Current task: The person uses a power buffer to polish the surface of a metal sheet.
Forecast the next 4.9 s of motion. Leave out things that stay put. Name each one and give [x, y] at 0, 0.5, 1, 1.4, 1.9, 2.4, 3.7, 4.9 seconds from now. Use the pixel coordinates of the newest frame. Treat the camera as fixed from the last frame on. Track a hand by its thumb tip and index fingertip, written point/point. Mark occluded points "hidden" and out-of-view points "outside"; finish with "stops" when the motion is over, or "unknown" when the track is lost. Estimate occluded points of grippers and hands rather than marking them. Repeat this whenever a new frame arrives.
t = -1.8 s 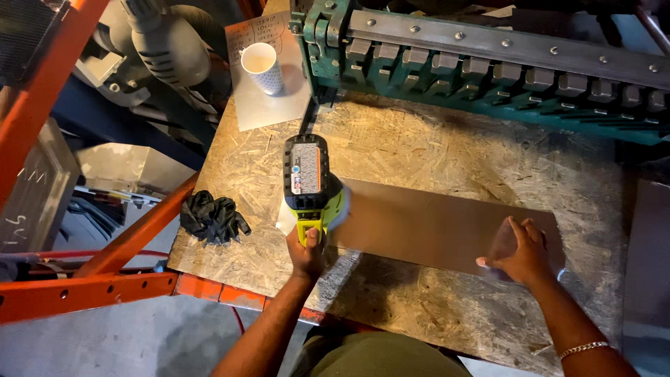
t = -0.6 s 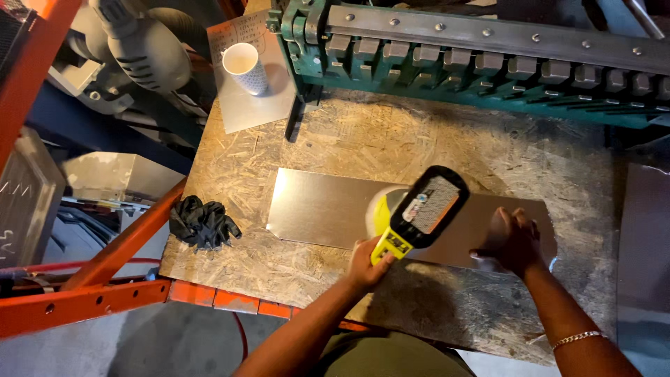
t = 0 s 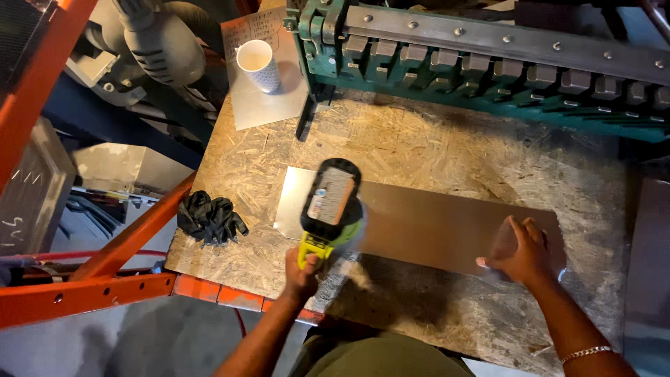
yellow-green cordless power buffer: [332, 214] [285, 197] [331, 174] [401, 180] [461, 204] [406, 198] [331, 173] [442, 212]
left hand: [317, 255]/[321, 263] [276, 237]/[286, 251] [323, 210]/[326, 227] [391, 217]/[386, 229] [442, 241]/[432, 248] [392, 235]/[387, 240] [327, 209]/[330, 224] [428, 248]/[418, 254]

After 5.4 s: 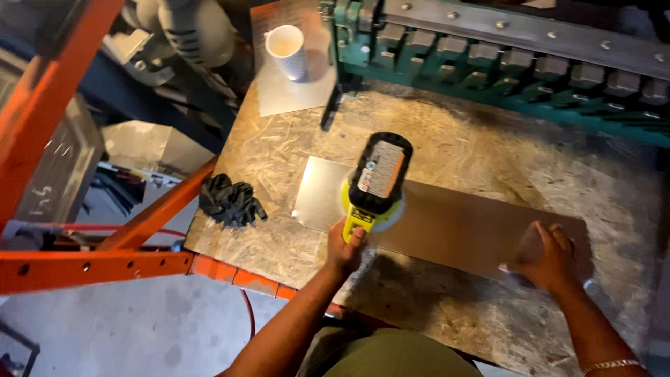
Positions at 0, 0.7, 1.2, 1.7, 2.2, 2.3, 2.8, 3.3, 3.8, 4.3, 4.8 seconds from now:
yellow-green cordless power buffer: [375, 188] [322, 172] [394, 186] [471, 209] [439, 212] [423, 208] [339, 185] [316, 188] [382, 197] [460, 212] [466, 230]
left hand: [362, 229]/[362, 236] [321, 212]/[325, 224] [386, 226]/[383, 237] [454, 247]/[444, 253] [422, 251]/[417, 254] [403, 248]/[400, 252] [333, 228]/[334, 239] [318, 230]/[321, 242] [376, 242]/[374, 249] [447, 253]/[438, 257] [447, 267]/[437, 269]
right hand: [502, 268]/[538, 223] [502, 266]/[539, 223] [501, 272]/[536, 225] [500, 269]/[537, 223] [499, 270]/[528, 238] [508, 273]/[528, 234] [503, 268]/[539, 222] stops

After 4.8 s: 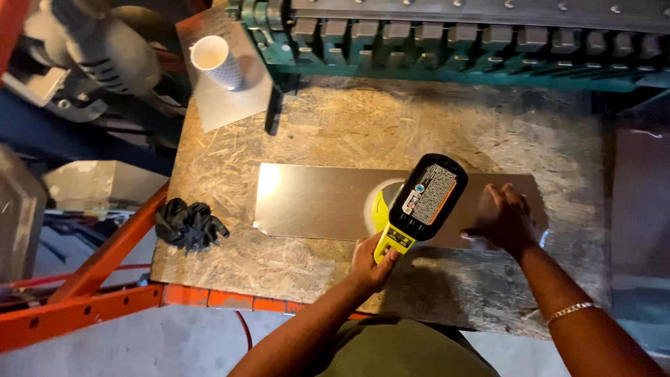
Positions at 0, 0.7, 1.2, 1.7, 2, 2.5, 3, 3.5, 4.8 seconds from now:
yellow-green cordless power buffer: [415, 208] [299, 202] [264, 201] [337, 196] [381, 205] [427, 214] [354, 209] [278, 201] [355, 171]
left hand: [402, 248]/[395, 251] [295, 248]/[307, 253] [265, 243]/[278, 256] [329, 242]/[333, 250] [369, 250]/[364, 257] [409, 256]/[401, 259] [344, 257]/[347, 259] [286, 246]/[294, 253] [349, 214]/[351, 225]

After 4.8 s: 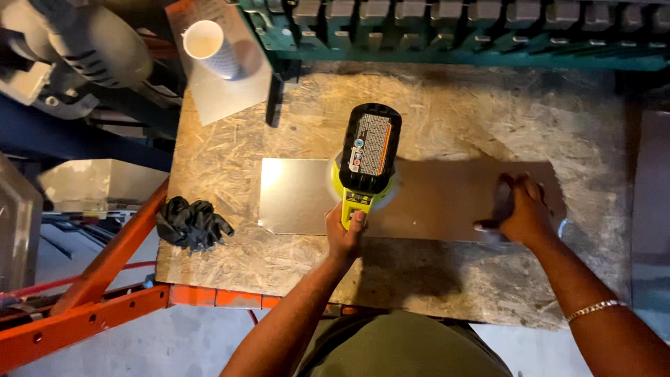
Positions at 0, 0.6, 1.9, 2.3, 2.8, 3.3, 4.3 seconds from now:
yellow-green cordless power buffer: [364, 165] [336, 184] [333, 168] [390, 168] [449, 169] [440, 171] [261, 180]
left hand: [360, 212]/[361, 222] [331, 231]/[338, 239] [336, 210]/[341, 222] [389, 211]/[388, 222] [443, 213]/[435, 221] [433, 216]/[425, 223] [270, 219]/[282, 229]
right hand: [478, 230]/[505, 176] [479, 230]/[505, 175] [478, 230]/[507, 174] [478, 228]/[505, 175] [492, 225]/[505, 173] [485, 228]/[501, 174] [477, 229]/[506, 175]

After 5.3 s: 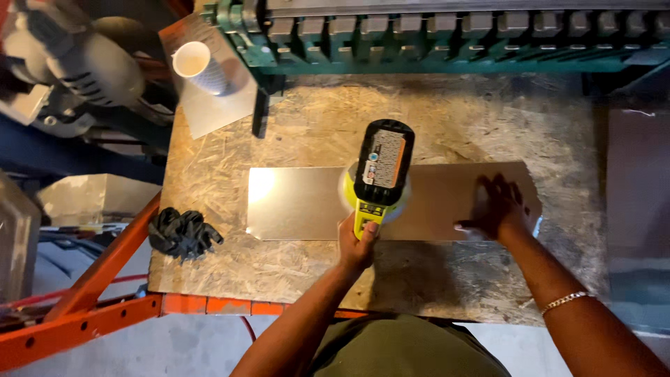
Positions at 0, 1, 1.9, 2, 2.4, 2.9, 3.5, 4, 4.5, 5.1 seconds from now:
yellow-green cordless power buffer: [378, 179] [385, 185] [244, 200] [244, 200] [291, 192] [373, 185] [420, 203] [345, 204] [266, 203] [284, 208]
left hand: [377, 224]/[374, 230] [379, 227]/[378, 231] [252, 241]/[269, 247] [252, 239]/[270, 249] [294, 233]/[301, 245] [370, 229]/[369, 237] [413, 246]/[407, 251] [342, 251]/[344, 255] [272, 246]/[285, 254] [290, 252]/[299, 259]

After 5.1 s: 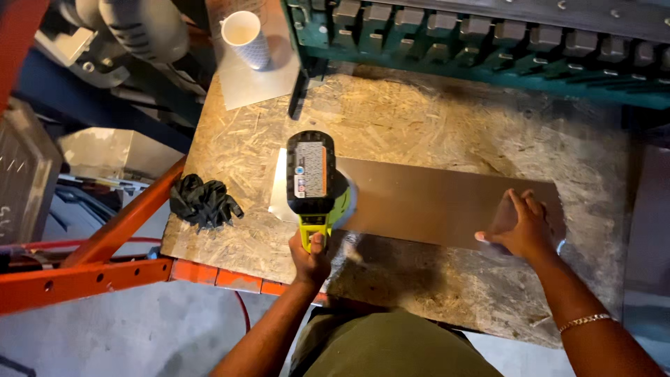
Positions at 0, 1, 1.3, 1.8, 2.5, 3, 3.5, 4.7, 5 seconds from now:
yellow-green cordless power buffer: [316, 188] [434, 210] [470, 206] [427, 179] [307, 162] [298, 157] [364, 167] [510, 190] [482, 211]
left hand: [317, 233]/[322, 242] [425, 253]/[416, 260] [456, 249]/[447, 251] [416, 221]/[409, 226] [303, 200]/[310, 215] [300, 195]/[309, 210] [368, 212]/[367, 217] [340, 184]/[329, 172] [340, 184]/[327, 172]
right hand: [479, 238]/[513, 191] [485, 231]/[505, 192] [494, 233]/[513, 190] [495, 233]/[515, 191] [499, 237]/[516, 190] [495, 236]/[509, 191] [405, 200]/[409, 198] [513, 220]/[510, 239] [486, 253]/[488, 256]

